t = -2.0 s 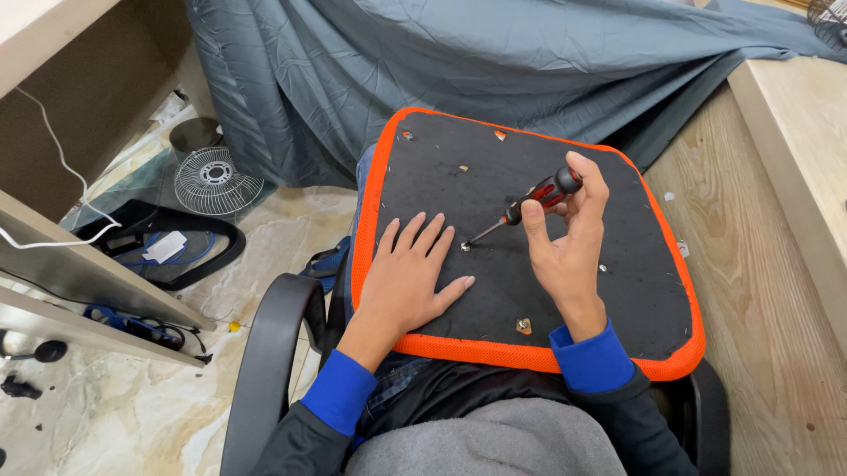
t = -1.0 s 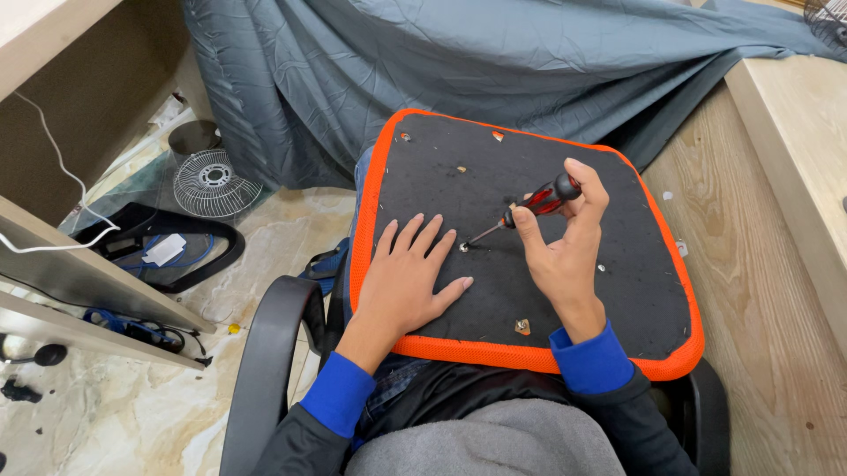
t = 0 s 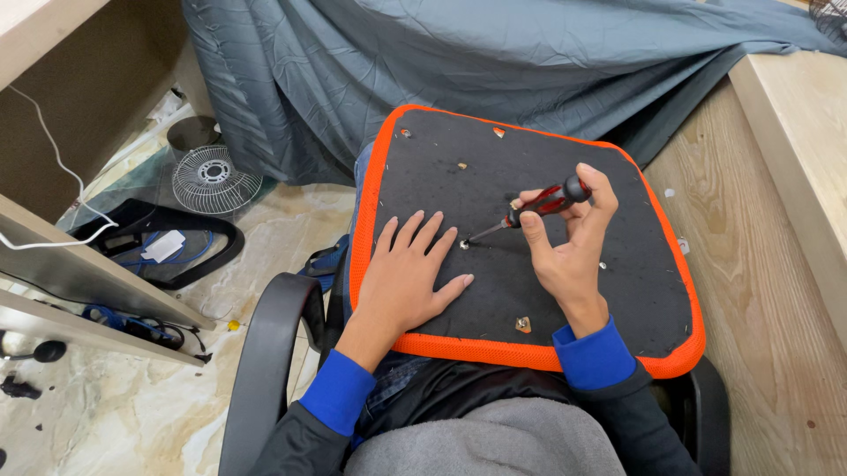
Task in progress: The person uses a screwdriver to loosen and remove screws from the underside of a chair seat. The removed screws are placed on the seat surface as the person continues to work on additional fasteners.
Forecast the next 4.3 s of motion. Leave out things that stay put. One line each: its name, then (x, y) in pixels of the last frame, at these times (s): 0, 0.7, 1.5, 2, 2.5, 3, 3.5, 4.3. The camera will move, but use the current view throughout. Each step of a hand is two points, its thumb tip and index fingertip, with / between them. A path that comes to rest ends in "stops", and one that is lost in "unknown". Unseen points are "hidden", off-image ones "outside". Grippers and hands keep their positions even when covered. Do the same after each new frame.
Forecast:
red and black screwdriver: (532, 209) (550, 207) (564, 213) stops
left hand: (469, 279)/(449, 229) (468, 277)/(462, 239) (458, 258)/(449, 236) (466, 248)/(453, 243) (453, 251)/(447, 230) (456, 250)/(448, 225) (460, 248)/(459, 241) (456, 242)/(450, 229)
right hand: (522, 209)/(575, 165) (558, 200)/(615, 177) (588, 200)/(620, 182) (595, 199)/(609, 185) (597, 199)/(613, 187) (595, 201)/(607, 188) stops

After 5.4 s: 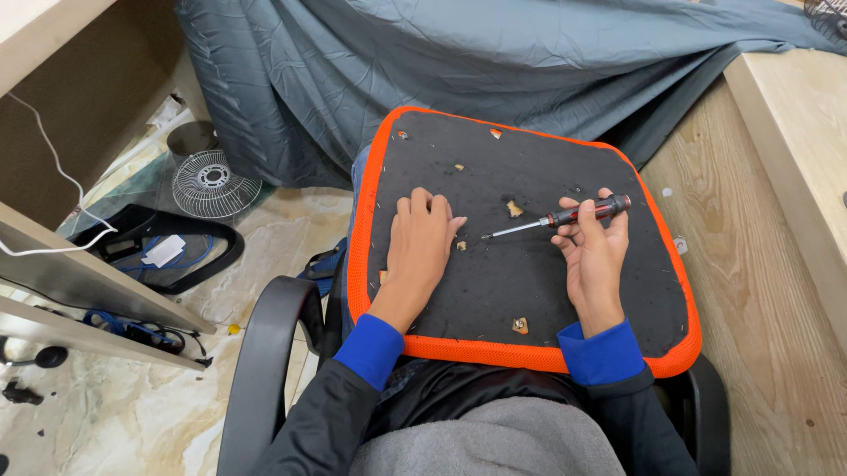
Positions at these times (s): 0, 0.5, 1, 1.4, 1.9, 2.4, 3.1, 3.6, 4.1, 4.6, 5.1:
red and black screwdriver: (561, 218) (581, 218) (621, 247) (608, 277) (602, 284) (589, 280) (591, 277) (585, 284) stops
left hand: (463, 218)/(446, 216) (521, 292)/(508, 281) (525, 334)/(526, 322) (522, 333)/(523, 309) (524, 332)/(527, 318) (522, 332)/(528, 315) (521, 333)/(527, 319) (522, 334)/(524, 320) (509, 304)/(530, 276) (504, 294)/(494, 245) (504, 292)/(491, 245)
right hand: (590, 203)/(601, 190) (608, 209)/(664, 190) (649, 236)/(705, 213) (613, 283)/(666, 236) (601, 294)/(650, 239) (588, 298)/(628, 241) (594, 297)/(633, 235) (575, 300)/(618, 245) (580, 296)/(625, 240) (592, 298)/(625, 242) (577, 300)/(628, 243)

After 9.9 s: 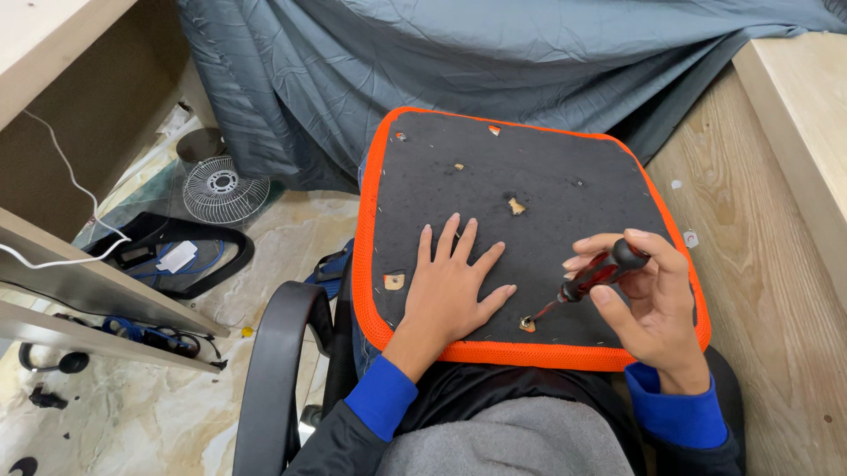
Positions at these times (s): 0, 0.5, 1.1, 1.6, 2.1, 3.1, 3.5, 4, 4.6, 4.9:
right hand: (592, 292)/(628, 238) (583, 294)/(622, 246) (592, 292)/(635, 235) (600, 286)/(632, 231) (587, 291)/(625, 236) (598, 296)/(628, 247) (607, 302)/(632, 249) (599, 299)/(629, 247) (609, 295)/(634, 234) (607, 293)/(633, 234)

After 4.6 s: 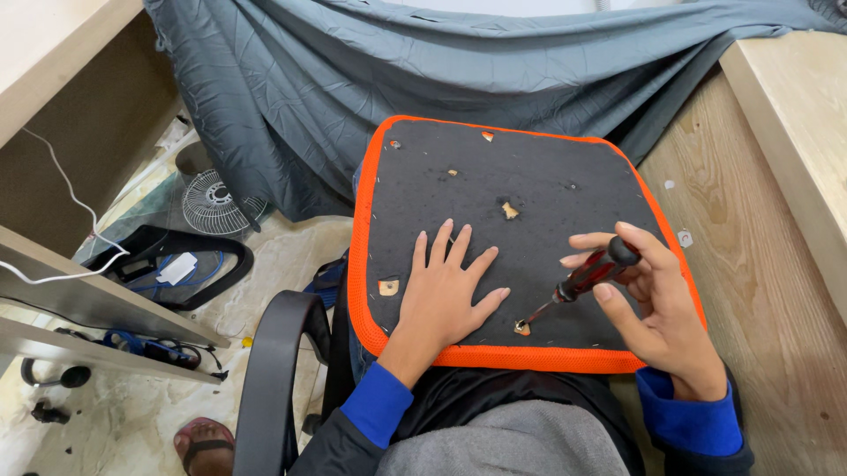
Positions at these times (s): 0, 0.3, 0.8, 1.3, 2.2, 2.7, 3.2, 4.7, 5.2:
right hand: (599, 296)/(621, 236) (598, 295)/(620, 235) (590, 301)/(615, 243) (588, 298)/(613, 244) (596, 300)/(617, 241) (582, 300)/(608, 243) (585, 303)/(615, 244) stops

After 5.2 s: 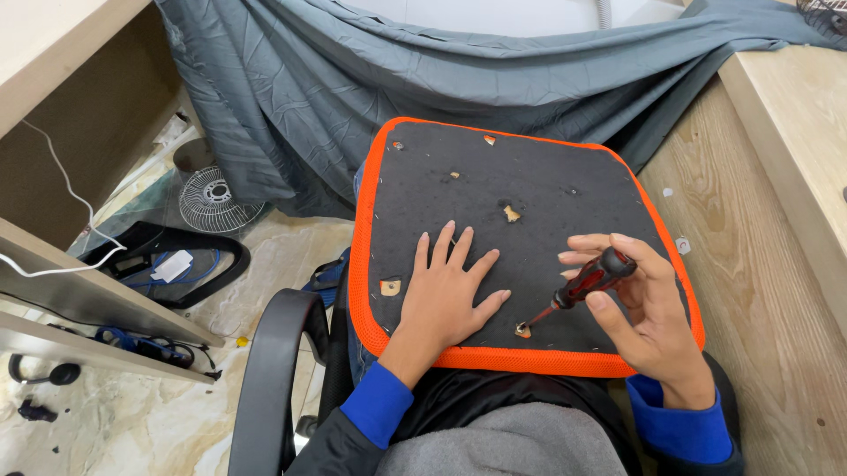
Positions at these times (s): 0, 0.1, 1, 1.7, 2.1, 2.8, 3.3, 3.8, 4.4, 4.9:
left hand: (505, 295)/(494, 251) (506, 296)/(494, 251) (511, 298)/(500, 253) (509, 331)/(522, 317) (526, 339)/(520, 326) (522, 334)/(513, 320) (523, 337)/(514, 324) stops
right hand: (590, 301)/(613, 245) (589, 300)/(615, 245) (588, 306)/(617, 252) (603, 307)/(625, 253) (590, 304)/(614, 248) (584, 305)/(607, 248) (574, 313)/(601, 261) (571, 312)/(600, 256) (572, 313)/(597, 261) (573, 307)/(602, 253)

